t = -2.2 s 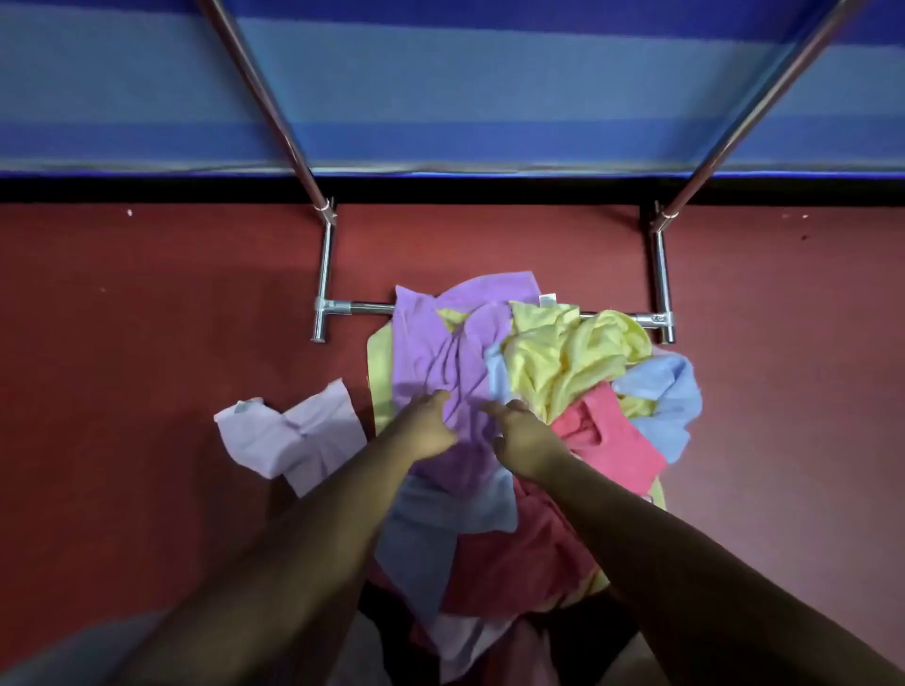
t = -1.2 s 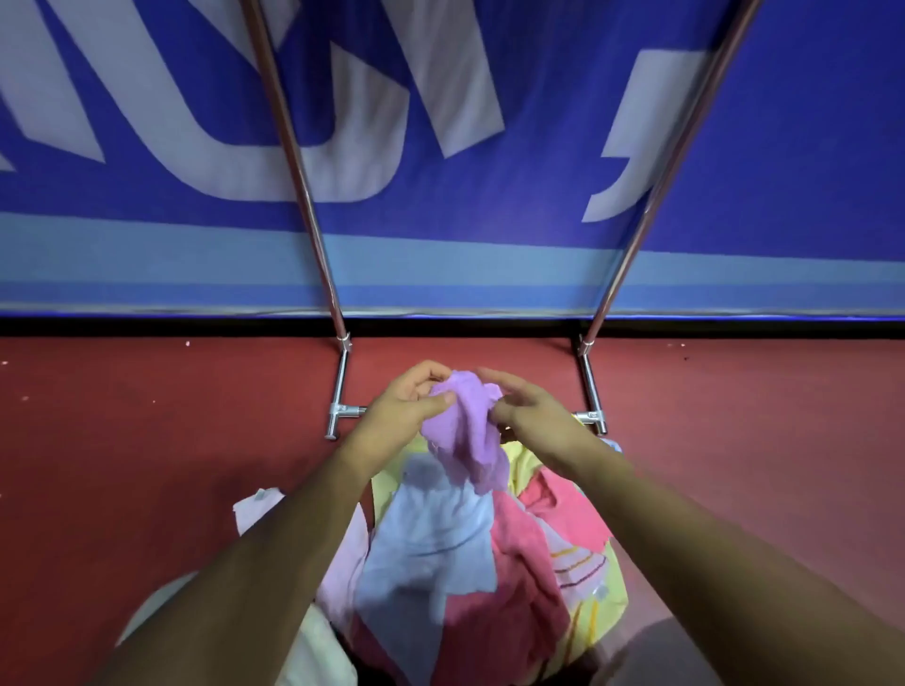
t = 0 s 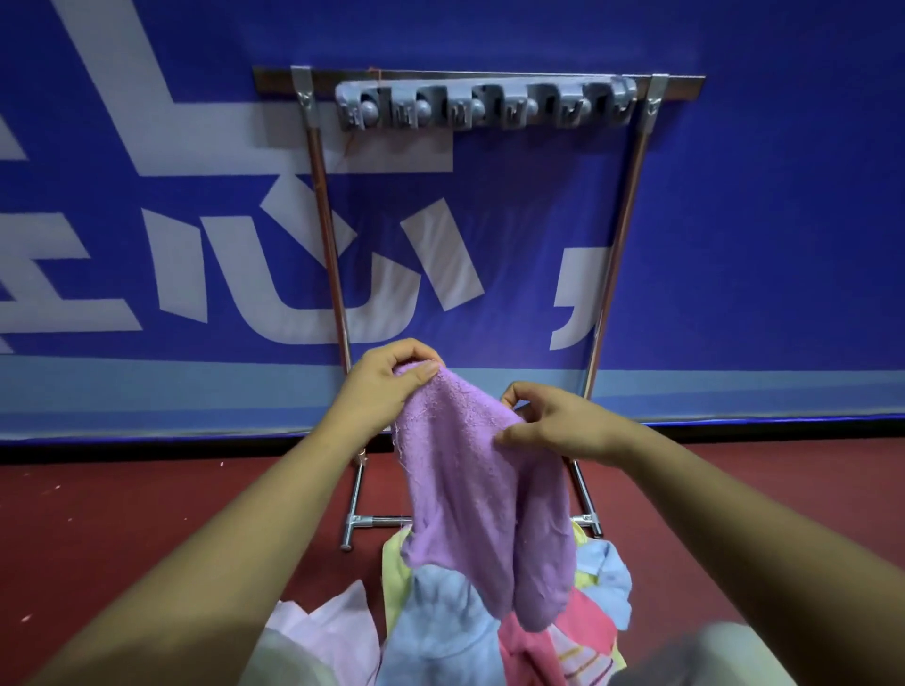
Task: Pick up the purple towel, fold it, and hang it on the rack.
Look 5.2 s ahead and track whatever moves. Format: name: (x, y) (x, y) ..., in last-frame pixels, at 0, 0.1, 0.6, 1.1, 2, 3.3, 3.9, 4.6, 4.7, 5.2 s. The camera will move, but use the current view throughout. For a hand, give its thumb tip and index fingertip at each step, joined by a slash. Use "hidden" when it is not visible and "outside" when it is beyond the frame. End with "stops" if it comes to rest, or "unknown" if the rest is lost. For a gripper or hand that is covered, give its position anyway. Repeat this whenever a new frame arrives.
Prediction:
purple towel: (485, 488) (474, 499) (441, 448) (451, 477) (476, 512) (458, 427) (499, 428) (469, 426) (471, 423) (485, 431)
left hand: (434, 366)/(440, 369) (423, 361)/(430, 365) (435, 355)/(455, 371) (414, 323)/(406, 336) (452, 324)/(441, 353) (309, 206)/(308, 222) (430, 251)/(466, 215) (499, 212)/(494, 220) (496, 204)/(491, 212) (479, 294)/(447, 306)
right hand: (493, 438)/(504, 423) (505, 447)/(511, 430) (490, 369)/(503, 381) (534, 406)/(554, 409) (472, 362)/(477, 367) (620, 263)/(619, 280) (573, 208)/(559, 198) (546, 211)/(529, 213) (534, 194)/(517, 209) (537, 208)/(543, 224)

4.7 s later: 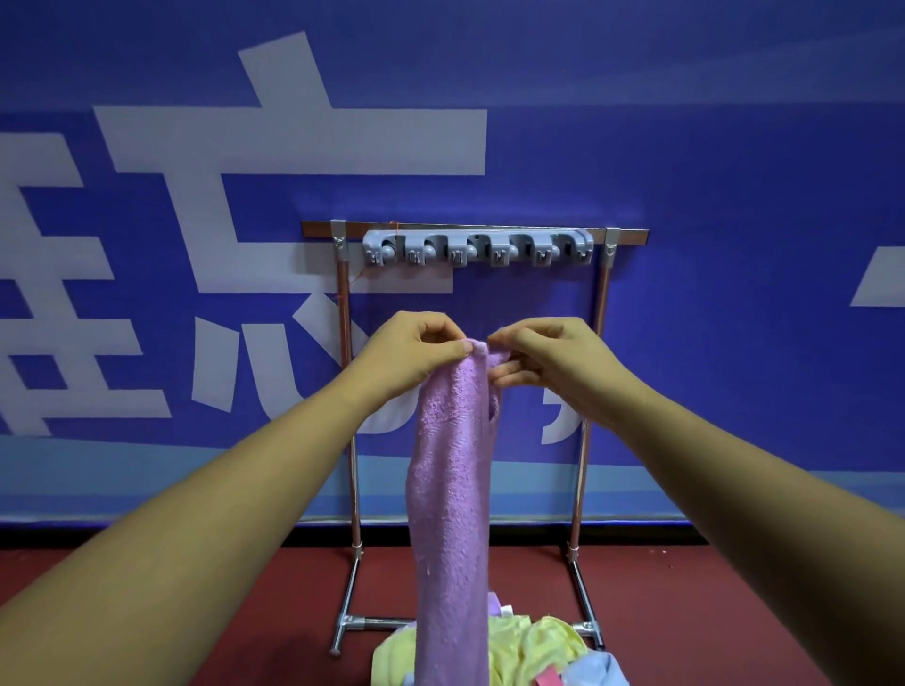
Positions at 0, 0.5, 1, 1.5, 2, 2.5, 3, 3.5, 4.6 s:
purple towel: (452, 512) (464, 520) (482, 501) (470, 493) (482, 489) (480, 508) (474, 506) (457, 511) (470, 502)
left hand: (473, 346)/(470, 350) (462, 408)/(438, 416) (445, 342)/(443, 348) (425, 330)/(433, 305) (448, 347)/(456, 333) (469, 360)/(482, 356) (483, 333)/(477, 334) (486, 337)/(478, 339) (481, 376)/(462, 349)
right hand: (500, 340)/(489, 349) (503, 348)/(509, 358) (558, 334)/(568, 336) (553, 310)/(553, 322) (550, 307)/(551, 300) (537, 315)/(532, 316) (499, 328)/(504, 325) (489, 340)/(491, 331) (478, 429)/(472, 424)

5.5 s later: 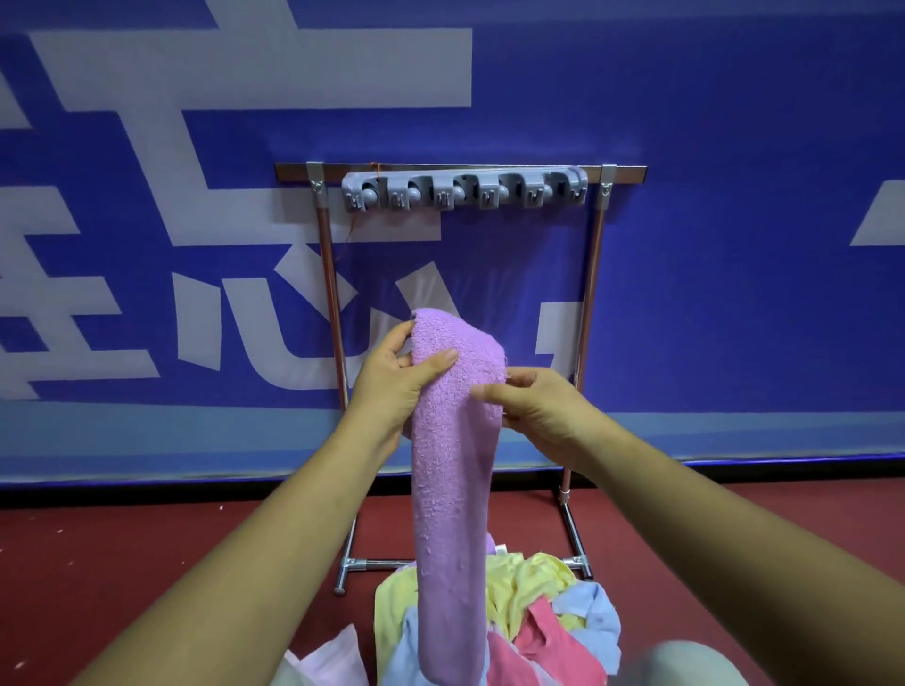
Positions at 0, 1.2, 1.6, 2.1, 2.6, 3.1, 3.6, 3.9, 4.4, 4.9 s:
purple towel: (452, 460) (455, 486) (482, 474) (365, 455) (368, 357) (362, 241) (330, 221) (334, 235) (337, 255) (334, 255)
left hand: (457, 356)/(438, 324) (460, 404)/(463, 380) (454, 389)/(463, 380) (425, 341)/(446, 330) (390, 319)/(395, 341) (367, 222)/(372, 233) (337, 182)/(339, 178) (341, 192)/(337, 191) (342, 192)/(340, 189) (344, 233)/(347, 212)
right hand: (471, 395)/(465, 388) (481, 384)/(476, 381) (486, 382)/(493, 384) (445, 338)/(429, 317) (427, 311)/(424, 314) (381, 225)/(394, 227) (365, 184)/(373, 179) (369, 187)/(376, 180) (367, 194)/(366, 202) (370, 229)/(369, 231)

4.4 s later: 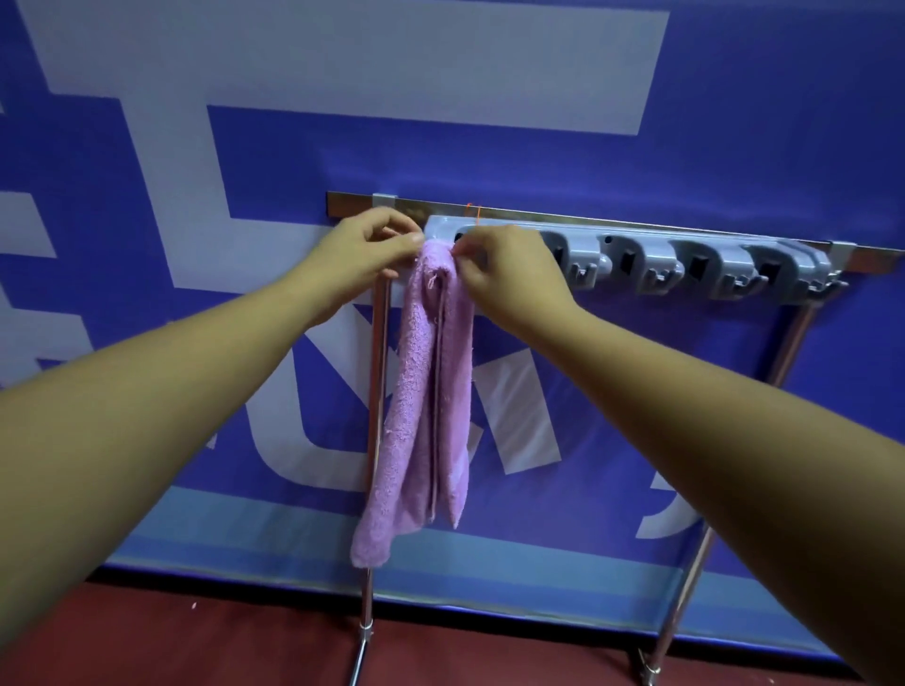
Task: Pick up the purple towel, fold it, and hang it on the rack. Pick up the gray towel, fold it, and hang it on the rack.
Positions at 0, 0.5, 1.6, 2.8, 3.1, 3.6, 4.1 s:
purple towel: (424, 393) (420, 400) (489, 482) stops
left hand: (425, 246)/(422, 240) (421, 311)/(428, 276) outside outside outside outside outside
right hand: (467, 253)/(459, 264) (464, 311)/(459, 311) outside outside outside outside outside

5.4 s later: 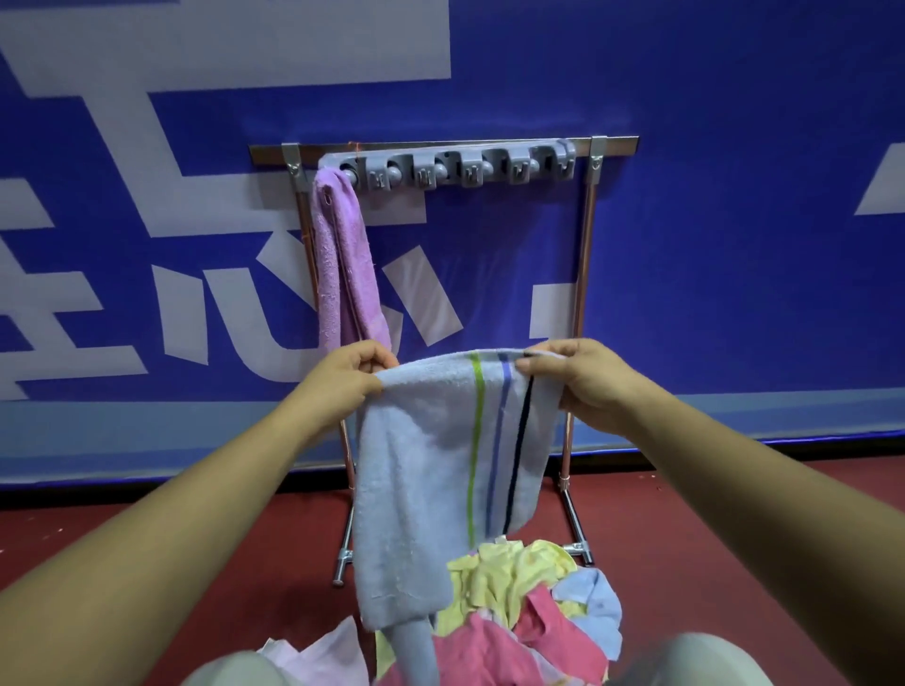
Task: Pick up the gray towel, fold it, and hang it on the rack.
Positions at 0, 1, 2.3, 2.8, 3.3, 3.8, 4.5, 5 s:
blue-gray striped towel: (438, 474) (499, 524) (445, 482) (428, 495) (430, 488) (392, 506) (393, 503) (401, 470)
left hand: (379, 392)/(400, 376) (459, 342)/(457, 354) (318, 329)/(319, 340) (342, 339)/(346, 334) (399, 356)/(416, 345) (414, 317)/(419, 324) (424, 337)/(418, 346) (371, 306)/(368, 314)
right hand: (515, 370)/(512, 373) (467, 338)/(469, 343) (543, 348)/(564, 355) (539, 323)/(540, 325) (479, 310)/(480, 325) (453, 329)/(443, 324) (427, 326)/(435, 336) (491, 283)/(497, 290)

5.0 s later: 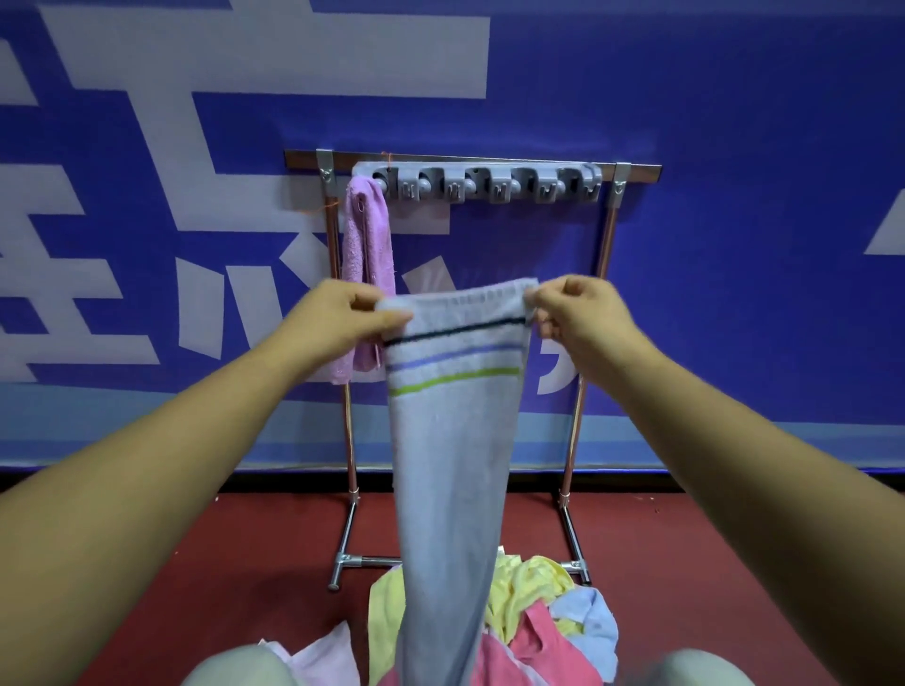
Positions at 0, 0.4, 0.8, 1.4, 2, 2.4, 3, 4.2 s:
blue-gray striped towel: (452, 474) (461, 471) (459, 437) (482, 465) (454, 490) (457, 483) (470, 453) (469, 436)
left hand: (410, 313)/(406, 320) (406, 329)/(402, 331) (408, 300)/(416, 303) (441, 368)/(466, 355) (481, 321)/(483, 322) (472, 296)/(469, 302) (471, 307)/(463, 320) (473, 338)/(479, 318)
right hand: (526, 299)/(532, 305) (535, 313)/(542, 322) (541, 297)/(543, 294) (535, 302)/(532, 300) (493, 319)/(491, 317) (482, 305)/(473, 307) (513, 307)/(505, 308) (493, 290)/(495, 288)

